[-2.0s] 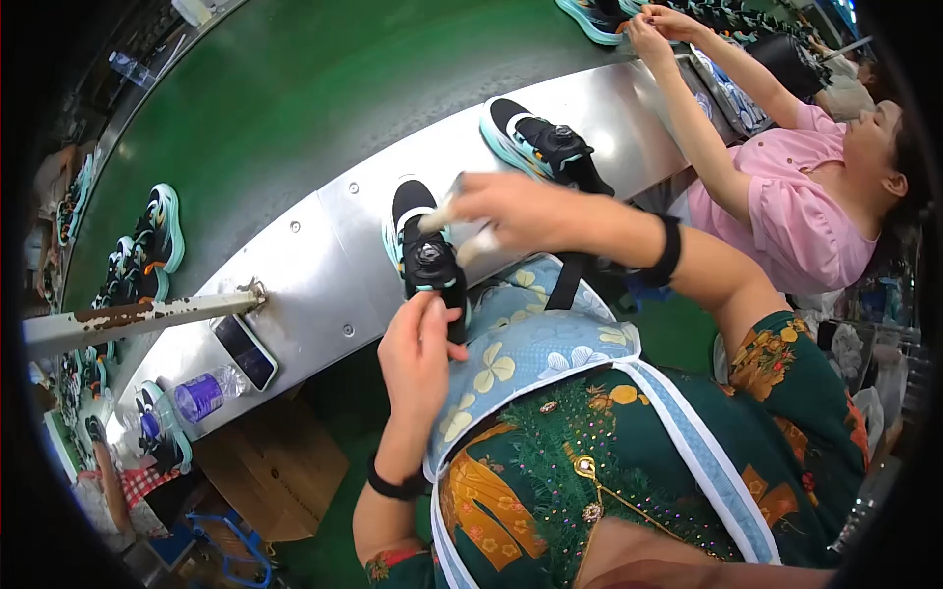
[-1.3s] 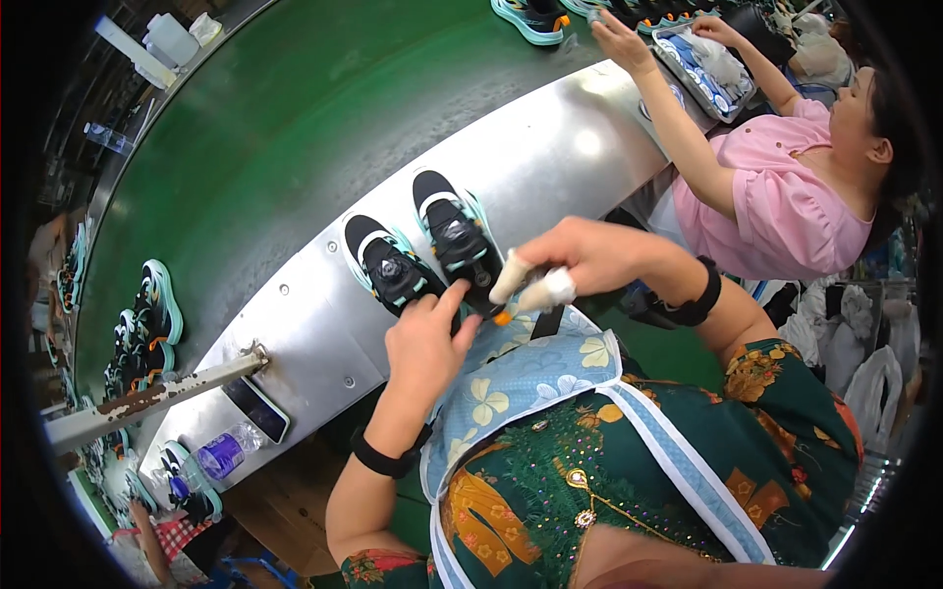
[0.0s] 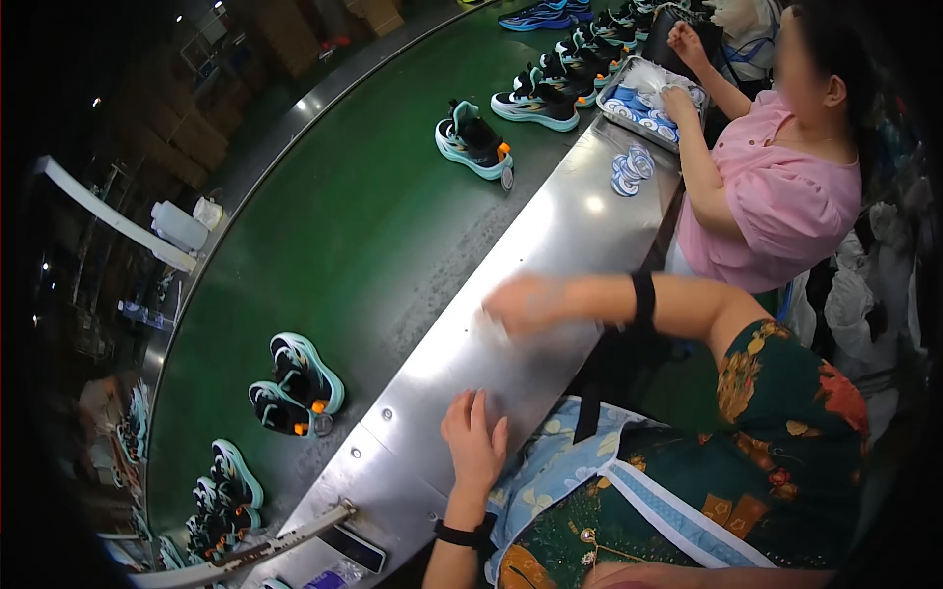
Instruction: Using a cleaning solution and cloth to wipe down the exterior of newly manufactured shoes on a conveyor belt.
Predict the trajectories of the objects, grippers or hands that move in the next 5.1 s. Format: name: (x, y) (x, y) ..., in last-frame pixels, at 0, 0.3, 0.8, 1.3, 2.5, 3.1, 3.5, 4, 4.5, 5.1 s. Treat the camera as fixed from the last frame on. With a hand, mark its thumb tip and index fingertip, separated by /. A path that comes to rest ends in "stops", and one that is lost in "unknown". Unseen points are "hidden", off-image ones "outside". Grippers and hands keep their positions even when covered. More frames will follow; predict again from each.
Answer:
black and mint sneaker: (473, 143) (472, 144) (490, 140) (414, 384) (416, 450) stops
black and mint sneaker: (535, 105) (535, 105) (516, 107) (472, 321) (475, 433) (473, 434) (471, 428) (477, 427) (480, 424) (487, 421)
left hand: (507, 424)/(492, 399) (506, 429)/(486, 402) (510, 429)/(486, 404) (439, 424)/(405, 423) (478, 449)/(488, 447) (489, 447)/(504, 441) (490, 449)/(503, 438) (491, 446)/(509, 447) (498, 444)/(518, 446) (488, 444)/(512, 446)
right hand: (505, 334)/(483, 320) (495, 175)/(488, 159) (533, 129)/(527, 124) (473, 386)/(455, 375) (508, 423)/(465, 426) (488, 430)/(469, 419) (491, 434)/(473, 422) (495, 435)/(473, 423) (493, 440)/(479, 421) (481, 422)/(462, 403)

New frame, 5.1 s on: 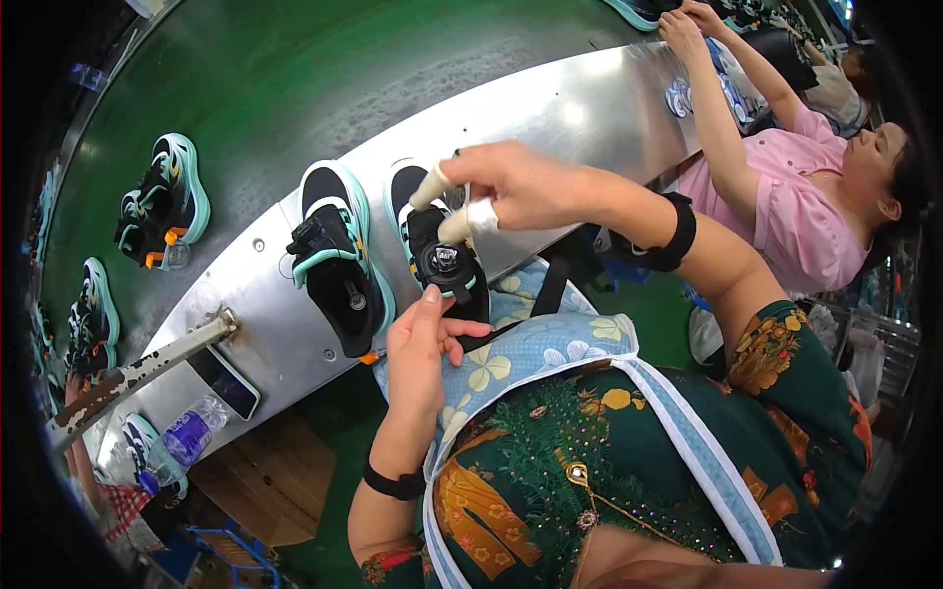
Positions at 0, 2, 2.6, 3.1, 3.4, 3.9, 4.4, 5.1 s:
black and mint sneaker: (340, 261) (381, 271) (390, 270) (394, 266) (393, 269) (398, 262) (400, 261) (406, 261)
black and mint sneaker: (441, 253) (474, 238) stops
left hand: (438, 284)/(464, 298) (360, 317)/(384, 335) (413, 306)/(428, 309) (418, 309)/(434, 313) (418, 307)/(432, 302) (420, 303)/(433, 299) (427, 298)/(443, 300) (434, 301)/(451, 301)
right hand: (453, 249)/(431, 214) (417, 280)/(361, 276) (405, 286)/(398, 265) (409, 298)/(406, 266) (420, 295)/(395, 265) (426, 281)/(402, 257) (422, 282)/(412, 258) (428, 276)/(407, 247)

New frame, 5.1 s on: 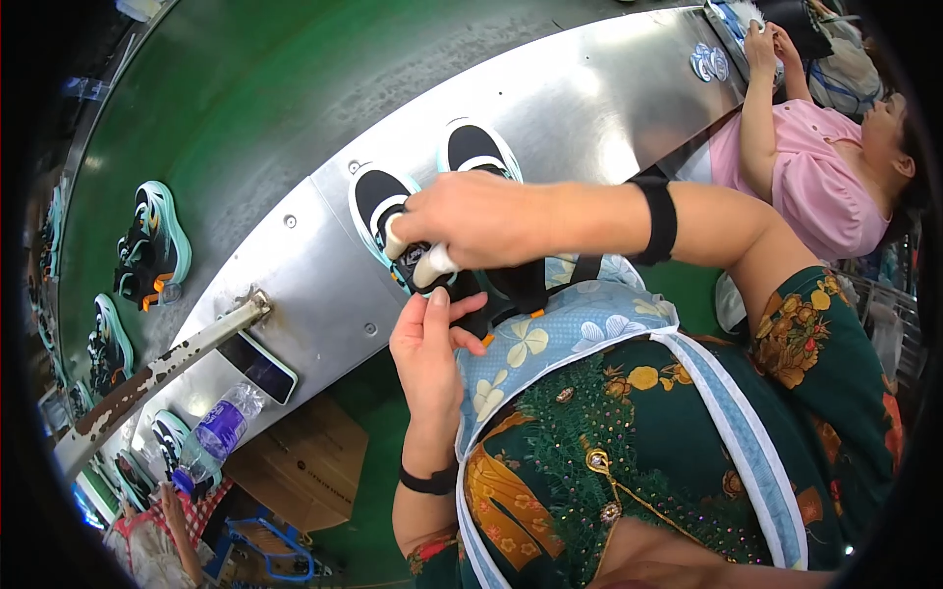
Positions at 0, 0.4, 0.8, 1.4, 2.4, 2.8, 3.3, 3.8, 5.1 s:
black and mint sneaker: (410, 250) (422, 236) (233, 90) (195, 163) stops
black and mint sneaker: (494, 209) (495, 214) (284, 91) (239, 122) stops
black and mint sneaker: outside outside outside outside (384, 197) stops
black and mint sneaker: hidden hidden outside outside (488, 220) (491, 219) (501, 232) (503, 213) (550, 198)
left hand: (439, 293)/(458, 289) (519, 335)/(520, 283) (239, 135)/(240, 125) (431, 235)/(490, 86) (463, 309)/(470, 287) (457, 276)/(462, 276) (490, 269)/(501, 272) (505, 260)/(519, 258) (548, 243)/(555, 240)
right hand: (430, 267)/(409, 238) (556, 256)/(541, 213) (589, 54)/(578, 32) outside (531, 213)/(471, 180) (514, 239)/(457, 233) (527, 250)/(467, 227) (507, 246)/(481, 221) (542, 221)/(533, 192)

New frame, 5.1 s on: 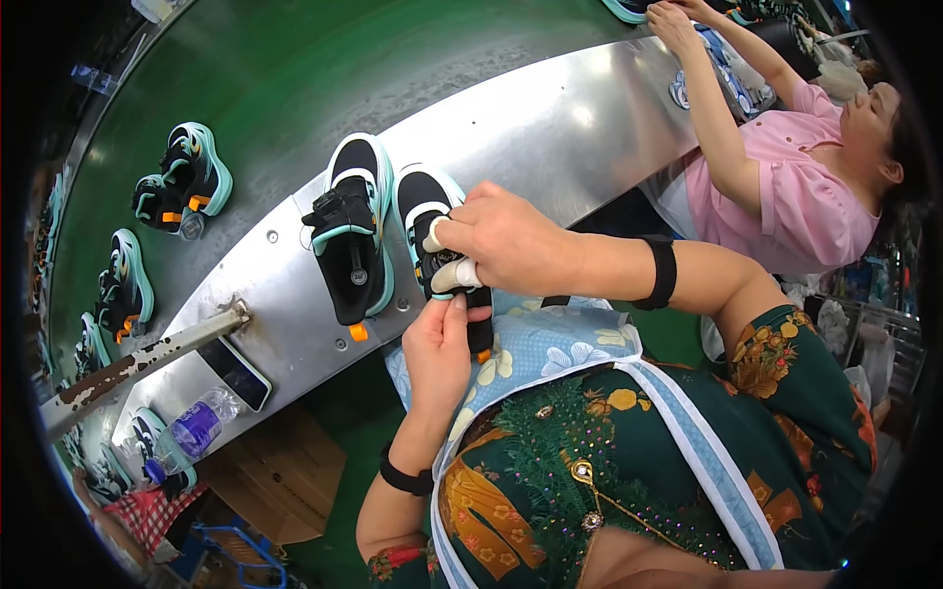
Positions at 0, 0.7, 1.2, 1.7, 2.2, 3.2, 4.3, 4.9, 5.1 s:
black and mint sneaker: (352, 231) (352, 231) (352, 231) (352, 231) (404, 272) (424, 256) (434, 249) (442, 240) (447, 235)
black and mint sneaker: (443, 256) (455, 251) (462, 246) (469, 239) (573, 135) stops
left hand: (462, 296)/(474, 292) (455, 282)/(481, 294) (481, 273)/(503, 285) (334, 283)/(337, 254) (383, 282)/(380, 256) (447, 265)/(463, 279) (483, 259)/(501, 271) (494, 248)/(511, 253) (498, 245)/(515, 250)
right hand: (453, 275)/(442, 246) (478, 273)/(454, 253) (486, 255)/(478, 228) (506, 276)/(456, 237) (494, 229)/(437, 200) (487, 249)/(430, 244) (491, 250)/(476, 224) (495, 231)/(489, 208) (494, 225)/(481, 201)

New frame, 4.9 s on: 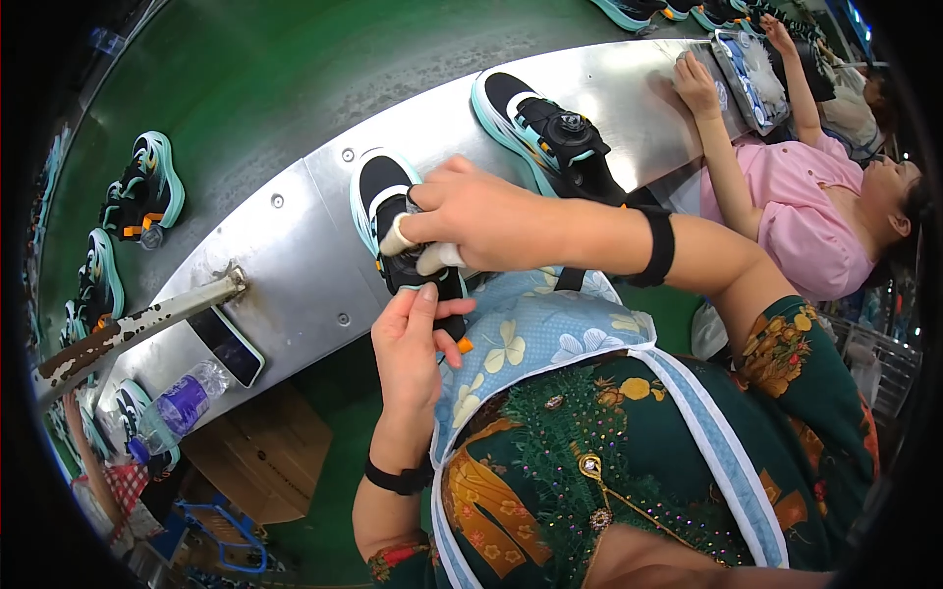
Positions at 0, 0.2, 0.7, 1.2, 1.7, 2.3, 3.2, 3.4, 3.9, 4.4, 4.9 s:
black and mint sneaker: (405, 244) (412, 239) (428, 234) (451, 228) (468, 213) (334, 42) (243, 68) stops
black and mint sneaker: (550, 141) (550, 141) (550, 141) (550, 141) (550, 141) (383, 55) (295, 28) stops
black and mint sneaker: (625, 12) (625, 12) (625, 12) (625, 12) (625, 12) (625, 12) (610, 9) outside (401, 185) (397, 159) (397, 159)
black and mint sneaker: hidden hidden hidden outside outside outside outside outside (538, 216) (529, 221) (550, 199)
left hand: (425, 282)/(448, 285) (429, 280)/(452, 283) (448, 272)/(470, 273) (430, 299)/(386, 256) (499, 315)/(510, 258) (340, 81)/(344, 61) (421, 229)/(405, 195) (425, 219)/(408, 188) (405, 211)/(374, 191) (506, 276)/(508, 274) (517, 213)/(519, 232)
right hand: (426, 265)/(417, 240) (427, 257)/(411, 230) (439, 258)/(427, 227) (498, 253)/(481, 198) (588, 114)/(576, 106) (561, 179)/(553, 162) (651, 25)/(647, 14) (625, 32)/(623, 21) (521, 337)/(471, 282) (534, 222)/(480, 183) (557, 199)/(513, 179)

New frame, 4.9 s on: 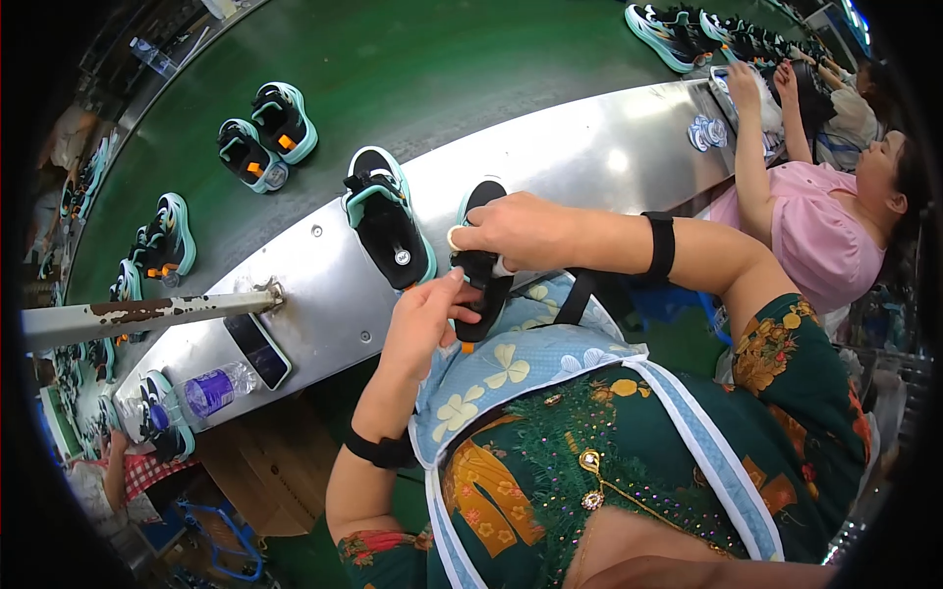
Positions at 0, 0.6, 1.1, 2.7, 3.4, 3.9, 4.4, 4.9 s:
black and mint sneaker: (387, 218) (387, 218) (387, 218) (387, 218) (387, 218) (387, 218) (387, 218) (420, 216)
black and mint sneaker: (480, 261) (477, 256) (482, 250) (502, 242) (503, 235) (513, 237) (514, 237) (584, 163)
left hand: (461, 273)/(472, 289) (489, 290)/(502, 307) (497, 289)/(512, 302) (512, 279)/(526, 294) (496, 261)/(524, 281) (467, 281)/(483, 280) (515, 273)/(492, 232) (450, 265)/(443, 240)
right hand: (508, 259)/(464, 243) (495, 274)/(476, 254) (496, 277)/(496, 251) (510, 265)/(502, 241) (511, 265)/(491, 249) (535, 269)/(499, 215) (533, 263)/(500, 200) (612, 175)/(590, 122)

